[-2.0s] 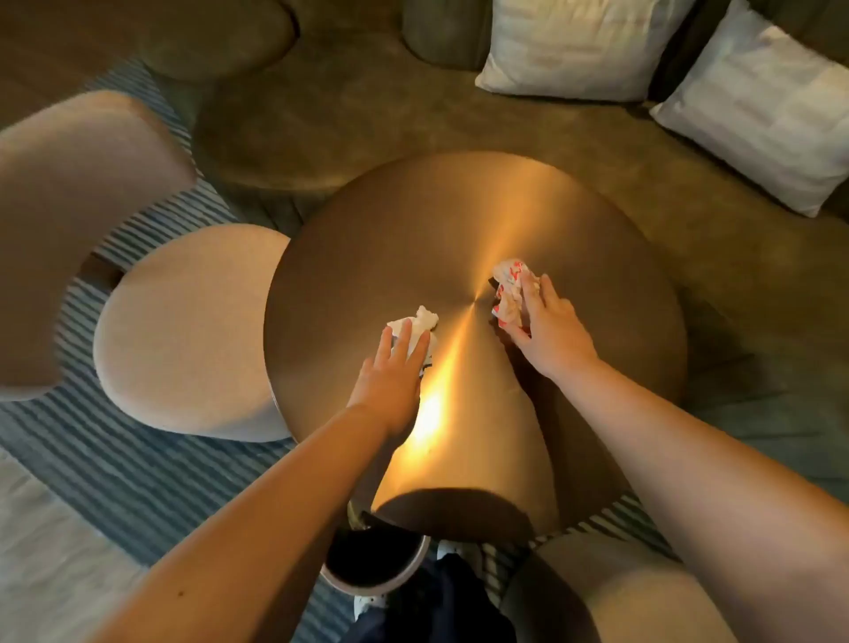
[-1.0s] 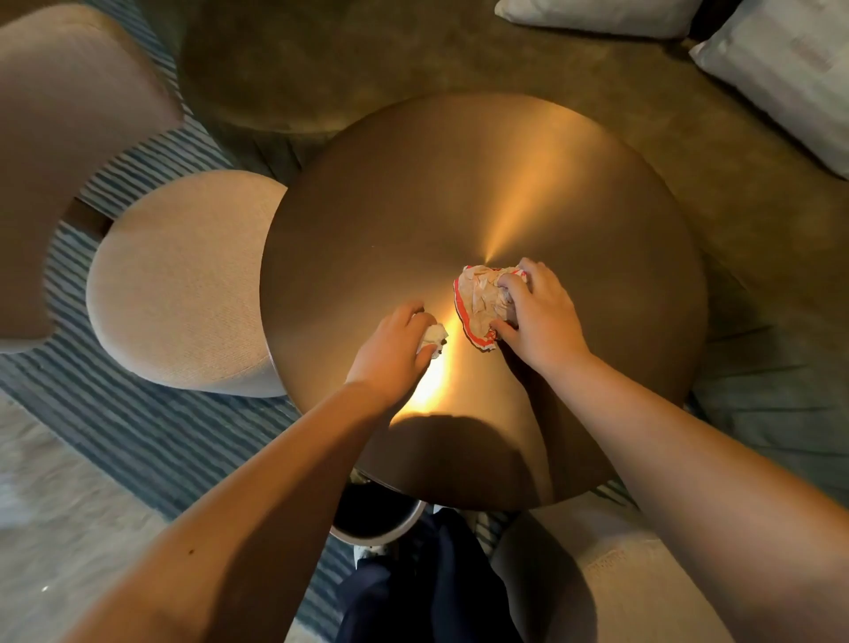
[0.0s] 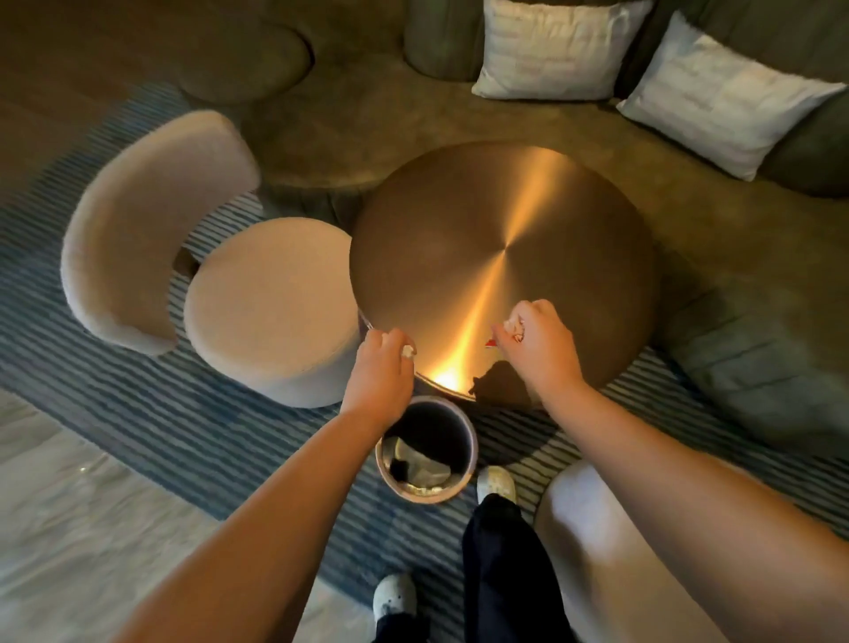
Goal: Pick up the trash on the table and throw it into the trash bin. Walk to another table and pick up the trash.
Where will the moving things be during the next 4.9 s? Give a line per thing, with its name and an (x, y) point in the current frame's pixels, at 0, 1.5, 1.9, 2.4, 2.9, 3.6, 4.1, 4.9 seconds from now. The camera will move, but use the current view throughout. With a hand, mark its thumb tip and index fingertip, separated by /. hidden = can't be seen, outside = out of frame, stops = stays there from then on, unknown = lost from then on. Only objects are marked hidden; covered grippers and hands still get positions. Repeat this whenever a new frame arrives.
crumpled white tissue: (407, 350) (408, 465) (408, 465) hidden hidden hidden hidden hidden
crumpled red-edged wrapper: (512, 329) (432, 481) (432, 481) hidden hidden hidden hidden hidden
left hand: (406, 351)/(413, 347) (375, 436)/(393, 445) (375, 406)/(353, 378) outside unknown
right hand: (491, 323)/(508, 331) (452, 442)/(454, 415) (425, 405)/(430, 368) outside outside outside outside outside

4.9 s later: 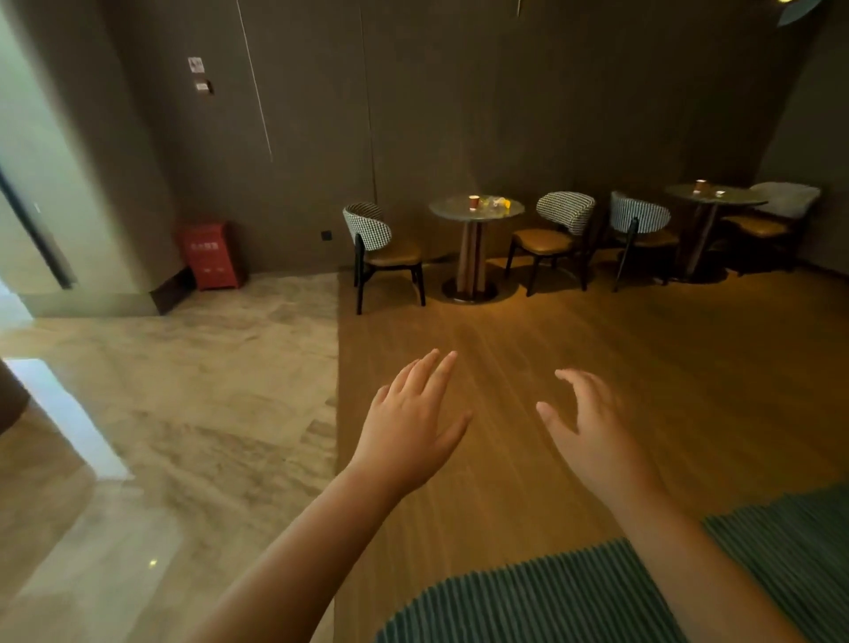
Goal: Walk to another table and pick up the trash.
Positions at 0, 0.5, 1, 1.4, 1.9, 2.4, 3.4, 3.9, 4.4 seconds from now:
red paper cup: (474, 203) (474, 203) (474, 203) (474, 203) (474, 203) (474, 203) (474, 203) (476, 201) (476, 182)
left hand: (476, 409)/(455, 345) (489, 253)/(481, 231) (494, 193)/(488, 175) (500, 185)/(494, 169) (486, 175)/(480, 163) (476, 174)/(471, 165) (479, 196)/(474, 189) (478, 199)/(473, 195) (476, 182)/(475, 176)
right hand: (538, 401)/(558, 364) (519, 253)/(524, 236) (513, 192)/(526, 181) (519, 189)/(530, 177) (502, 179)/(509, 170) (494, 177)/(501, 171) (489, 197)/(496, 192) (490, 202)/(494, 202) (495, 184)/(499, 181)

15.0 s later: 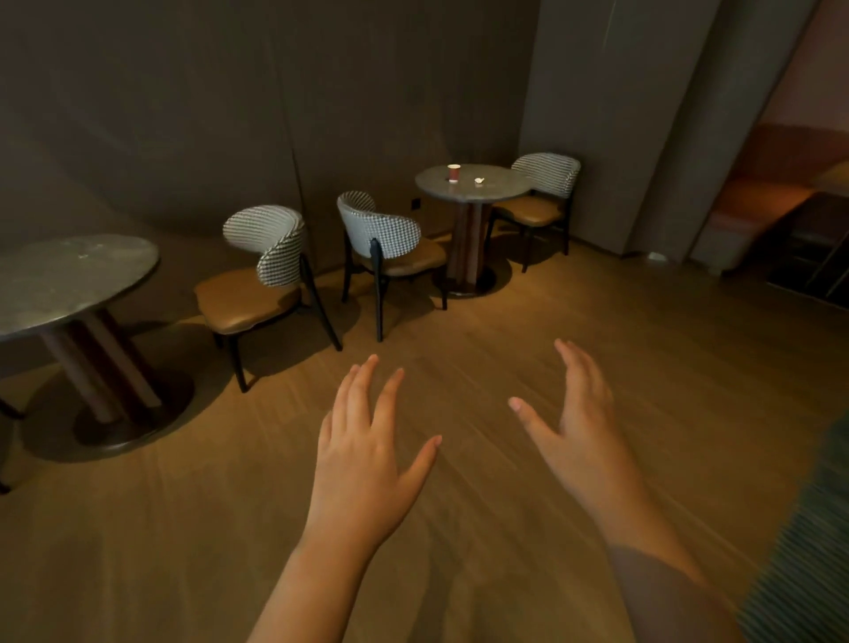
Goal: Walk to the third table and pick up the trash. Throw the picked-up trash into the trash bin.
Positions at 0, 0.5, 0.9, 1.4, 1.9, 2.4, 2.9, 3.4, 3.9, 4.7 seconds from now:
red paper cup: (454, 172) (454, 172) (454, 172) (454, 172) (454, 172) (454, 172) (454, 172) (458, 173) (500, 127) (579, 139)
small crumpled white paper: (479, 180) (479, 180) (479, 180) (479, 180) (479, 180) (479, 180) (479, 180) (477, 183) (516, 132) (571, 158)
left hand: (440, 438)/(399, 369) (499, 222)/(487, 195) (482, 164)/(471, 146) (459, 149)/(451, 136) (466, 148)/(460, 136) (463, 150)/(456, 142) (460, 166)/(454, 160) (460, 171)/(455, 166) (502, 126)/(501, 120) (566, 139)/(594, 131)
right hand: (510, 395)/(560, 331) (533, 219)/(560, 195) (505, 168)/(520, 152) (477, 156)/(487, 145) (485, 158)/(491, 152) (483, 169)/(487, 167) (478, 181)/(478, 177) (476, 181)/(477, 182) (511, 133)/(514, 130) (566, 159)/(576, 150)

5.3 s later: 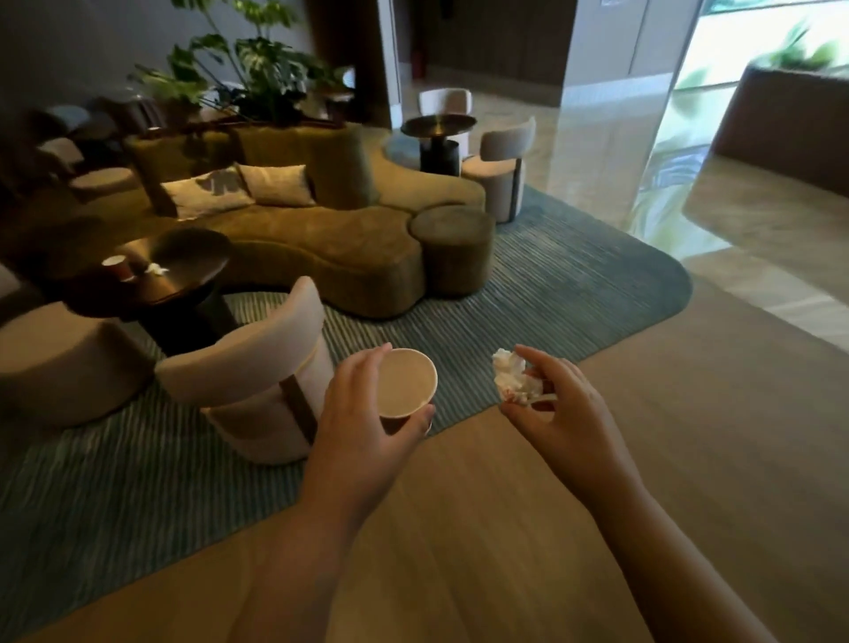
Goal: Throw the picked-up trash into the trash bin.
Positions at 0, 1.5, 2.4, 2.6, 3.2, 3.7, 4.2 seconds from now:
red paper cup: (405, 386) (563, 118) (563, 80) (561, 72) (545, 71) (512, 83) (497, 106)
small crumpled white paper: (515, 378) (591, 120) (582, 80) (582, 68) (562, 68) (521, 79) (500, 97)
left hand: (437, 407)/(395, 337) (572, 116)/(565, 100) (572, 75)/(562, 69) (570, 66)/(558, 63) (553, 67)/(543, 65) (518, 75)/(507, 78) (501, 99)/(492, 103)
right hand: (499, 404)/(510, 345) (586, 125)/(592, 113) (580, 84)/(581, 74) (580, 72)/(582, 63) (561, 71)/(561, 65) (522, 80)/(520, 76) (501, 97)/(498, 96)

